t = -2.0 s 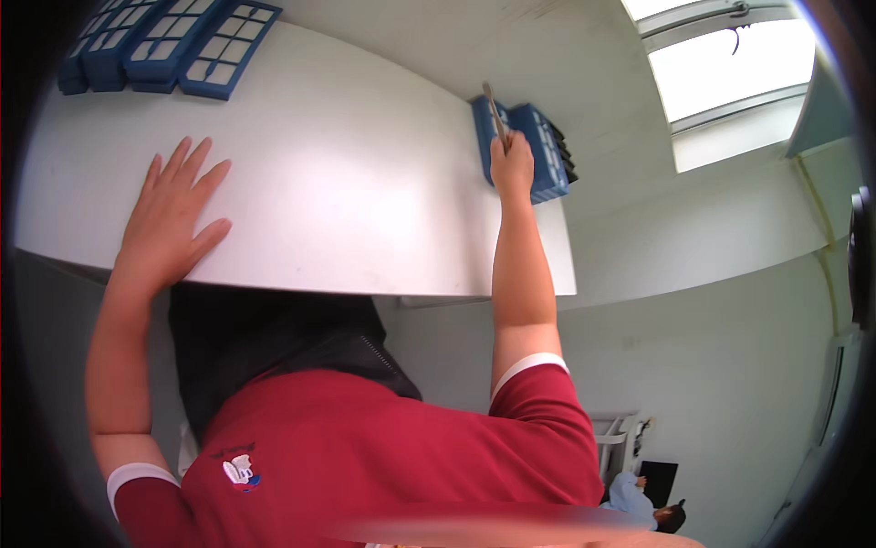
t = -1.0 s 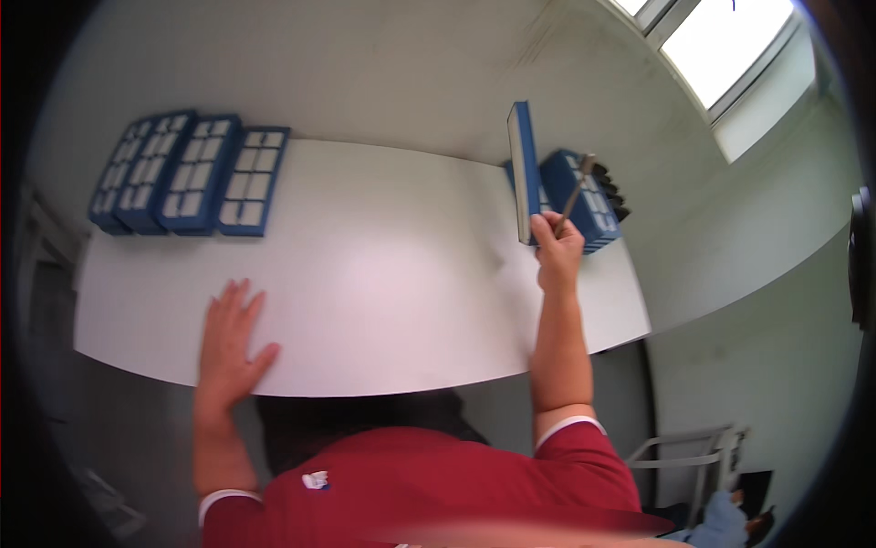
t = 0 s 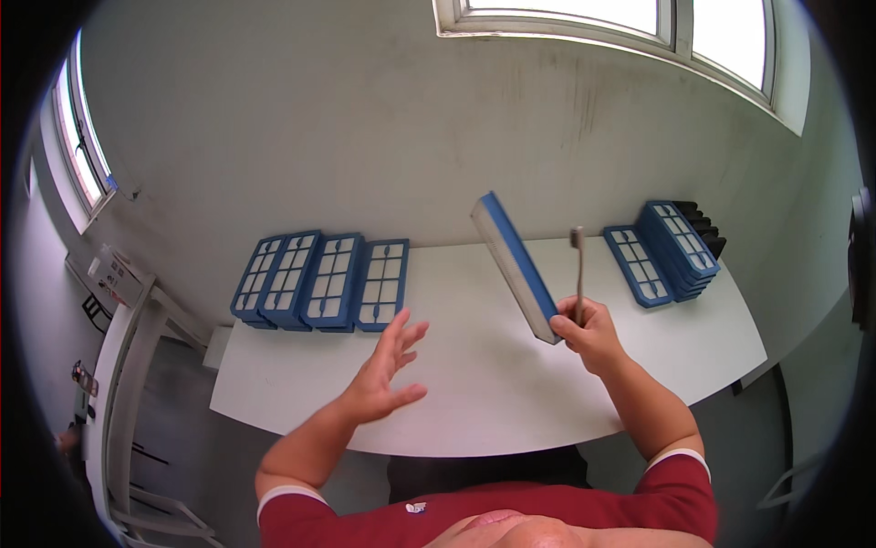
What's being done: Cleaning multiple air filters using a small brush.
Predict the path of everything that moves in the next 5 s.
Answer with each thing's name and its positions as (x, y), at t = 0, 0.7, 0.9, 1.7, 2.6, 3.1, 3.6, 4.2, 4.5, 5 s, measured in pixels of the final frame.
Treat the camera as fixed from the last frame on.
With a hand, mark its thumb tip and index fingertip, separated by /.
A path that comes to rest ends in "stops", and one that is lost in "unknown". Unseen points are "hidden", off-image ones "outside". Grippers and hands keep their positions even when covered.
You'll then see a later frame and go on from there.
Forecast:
blue-framed air filter: (517, 267) (469, 322) (469, 339) (461, 354) stops
small gray toothbrush: (580, 277) (518, 288) (531, 275) (532, 275) (517, 284) (497, 307) (498, 312) (520, 304) (519, 298) (531, 276)
left hand: (428, 385)/(404, 307) (424, 285)/(476, 285) (429, 285)/(491, 305) (461, 295)/(482, 319) (468, 306)/(479, 303) stops
right hand: (551, 319)/(555, 315) (521, 314)/(508, 304) (543, 293)/(535, 275) (545, 289)/(528, 292) (535, 304)/(524, 294) (519, 328)/(504, 304) (522, 328)/(511, 311) (528, 321)/(517, 313) (524, 320)/(511, 318) (534, 302)/(521, 303)

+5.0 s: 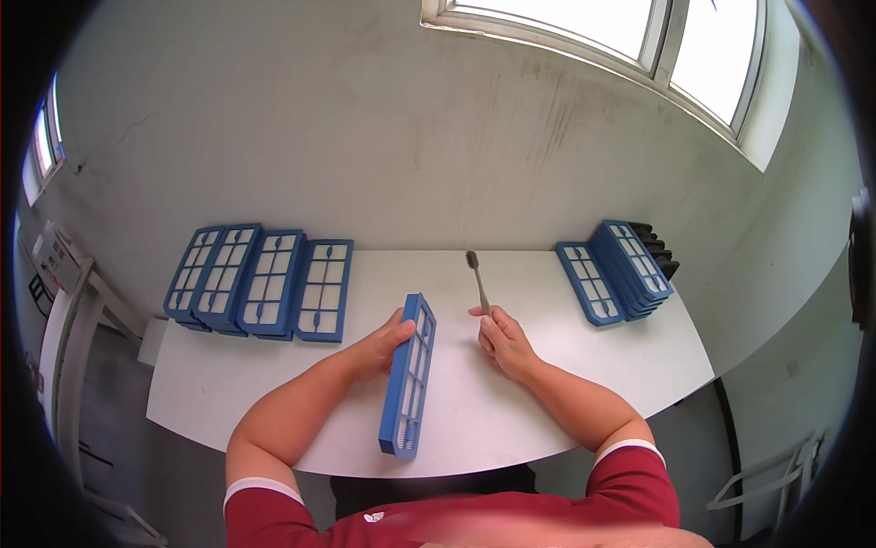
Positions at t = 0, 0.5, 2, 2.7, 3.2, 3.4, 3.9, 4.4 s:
blue-framed air filter: (409, 375) (410, 375) (426, 350) stops
small gray toothbrush: (482, 290) (438, 333) (496, 283) stops
left hand: (415, 320)/(420, 310) (415, 323)/(421, 312) (406, 303)/(402, 296) (406, 305)/(401, 297) (406, 307)/(396, 297) (406, 305)/(399, 299) stops
right hand: (484, 319)/(470, 317) (472, 344)/(461, 328) (496, 307)/(482, 307) stops

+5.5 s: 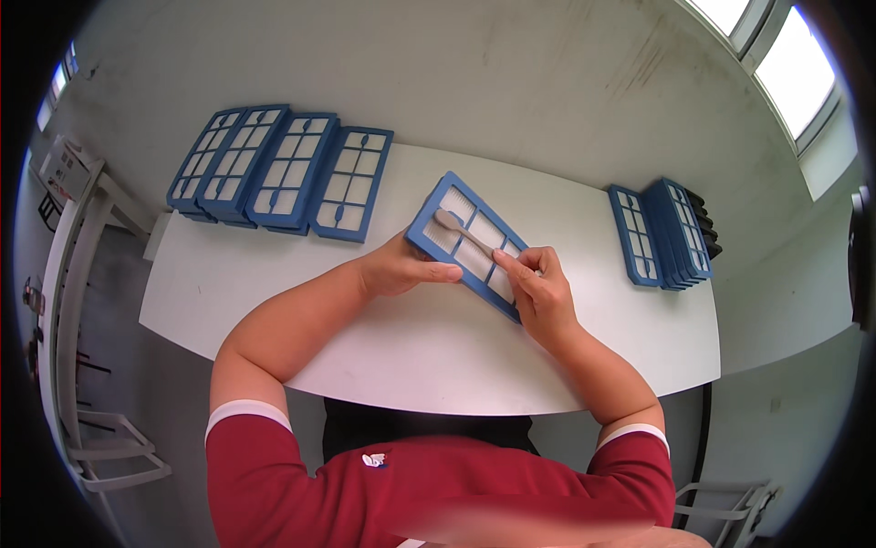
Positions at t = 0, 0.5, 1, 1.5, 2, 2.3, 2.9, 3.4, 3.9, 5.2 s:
blue-framed air filter: (478, 247) (477, 246) (470, 234) (465, 219) (461, 209) (456, 208) (441, 190) (443, 198) (429, 177) (412, 172)
small gray toothbrush: (476, 241) (466, 256) (476, 241) (483, 239) (472, 247) (493, 231) (492, 240) (495, 233) (490, 240) (499, 245)
left hand: (463, 277)/(475, 217) (459, 276)/(475, 224) (454, 257)/(467, 212) (445, 241)/(457, 199) (440, 237)/(450, 188) (434, 226)/(446, 189) (412, 204)/(425, 173) (408, 205)/(429, 180) (395, 191)/(411, 160) (365, 185)/(386, 148)
right hand: (512, 274)/(496, 253) (504, 288)/(487, 269) (513, 277)/(497, 260) (518, 269)/(505, 253) (512, 277)/(498, 262) (524, 264)/(512, 247) (525, 268)/(512, 252) (528, 261)/(517, 246) (527, 266)/(514, 251) (528, 266)/(520, 254)

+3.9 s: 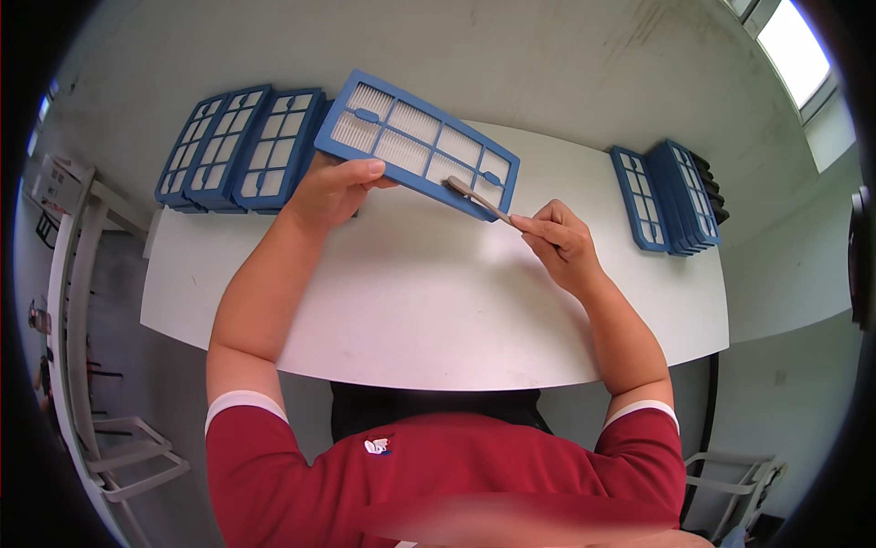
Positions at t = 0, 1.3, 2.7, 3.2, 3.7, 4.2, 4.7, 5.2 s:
blue-framed air filter: (418, 145) (398, 141) (400, 187) (396, 175) (394, 153) (393, 137) (389, 130) (380, 128)
small gray toothbrush: (487, 207) (496, 212) (510, 190) (498, 203) (490, 186) (493, 193) (479, 199) (482, 196)
left hand: (381, 162)/(397, 129) (349, 158)/(370, 118) (346, 116)/(416, 134) (315, 136)/(381, 125) (321, 124)/(406, 111) (299, 128)/(396, 88) (296, 128)/(384, 81) (291, 128)/(375, 82)
right hand: (528, 232)/(513, 217) (528, 233)/(519, 220) (525, 221)/(511, 209) (484, 246)/(489, 236) (499, 223)/(485, 221) (521, 228)/(511, 203) (510, 236)/(500, 216) (515, 232)/(507, 215)

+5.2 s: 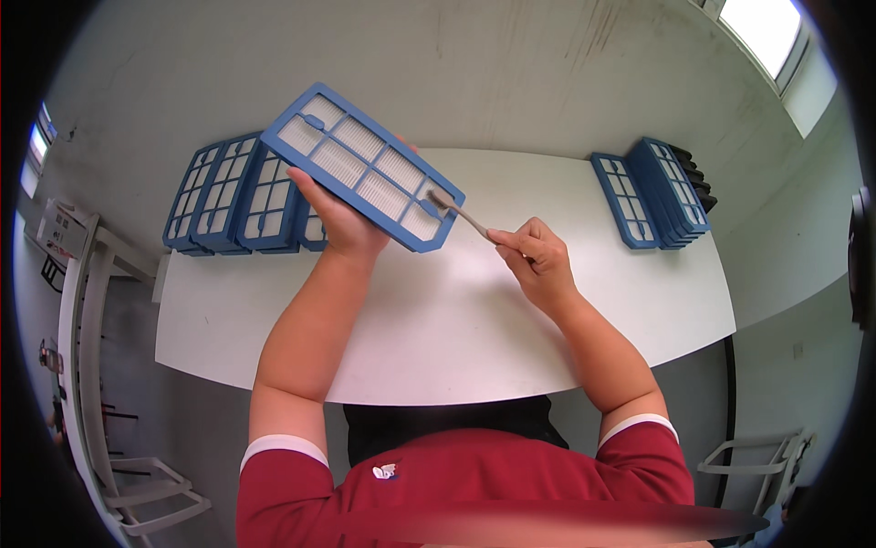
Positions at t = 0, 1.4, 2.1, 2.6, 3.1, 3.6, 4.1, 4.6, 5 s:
blue-framed air filter: (365, 166) (392, 182) (405, 192) (412, 199) (426, 207) (440, 219) (454, 226) (470, 235) (450, 218)
small gray toothbrush: (467, 218) (481, 209) (478, 214) (463, 233) (485, 212) (479, 217) (491, 205) (500, 202) (513, 211)
left hand: (285, 172)/(357, 124) (313, 190)/(392, 138) (334, 196)/(408, 148) (339, 200)/(418, 156) (359, 209)/(443, 167) (376, 221)/(466, 183) (401, 235)/(479, 197) (422, 229)/(489, 213) (418, 198)/(458, 189)
right hand: (502, 249)/(491, 233) (508, 242)/(503, 232) (507, 243)/(503, 234) (498, 259)/(493, 248) (512, 244)/(507, 231) (508, 250)/(502, 238) (513, 244)/(511, 230) (519, 244)/(515, 230) (515, 252)/(520, 227)

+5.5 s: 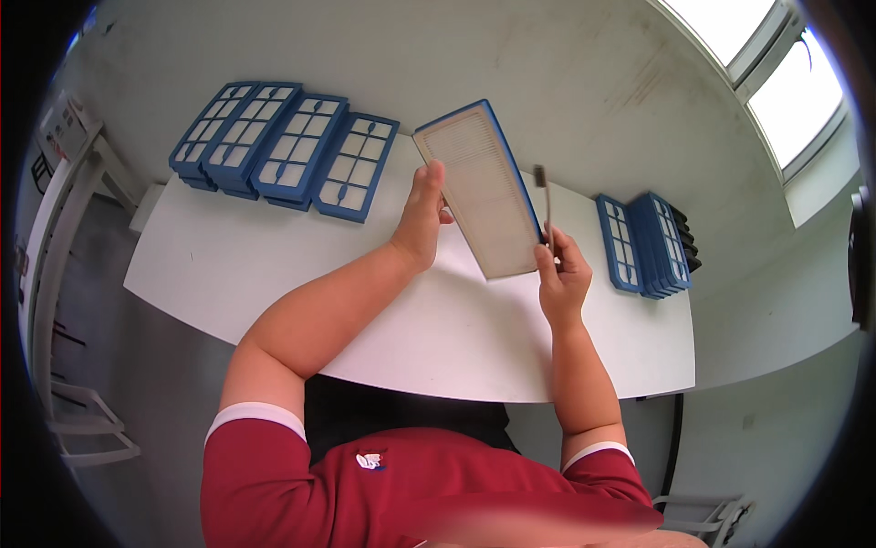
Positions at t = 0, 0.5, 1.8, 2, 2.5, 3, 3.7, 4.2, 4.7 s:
blue-framed air filter: (482, 189) (460, 222) (479, 246) (475, 242) (459, 223) (464, 227) (449, 211) (456, 214) (439, 200)
small gray toothbrush: (547, 211) (530, 206) (511, 207) (502, 207) (472, 226) (498, 216) (463, 238) (501, 213) (462, 239)
left hand: (432, 157)/(459, 166) (391, 159)/(473, 157) (415, 186)/(494, 190) (415, 185)/(500, 189) (390, 168)/(482, 168) (393, 171)/(485, 171) (376, 162)/(462, 156) (379, 163)/(469, 155) (360, 156)/(444, 141)
right hand: (531, 249)/(543, 227) (529, 243)/(530, 222) (526, 243)/(521, 223) (519, 247)/(515, 228) (499, 267)/(491, 247) (519, 251)/(514, 233) (490, 274)/(483, 254) (520, 251)/(516, 232) (487, 274)/(480, 257)

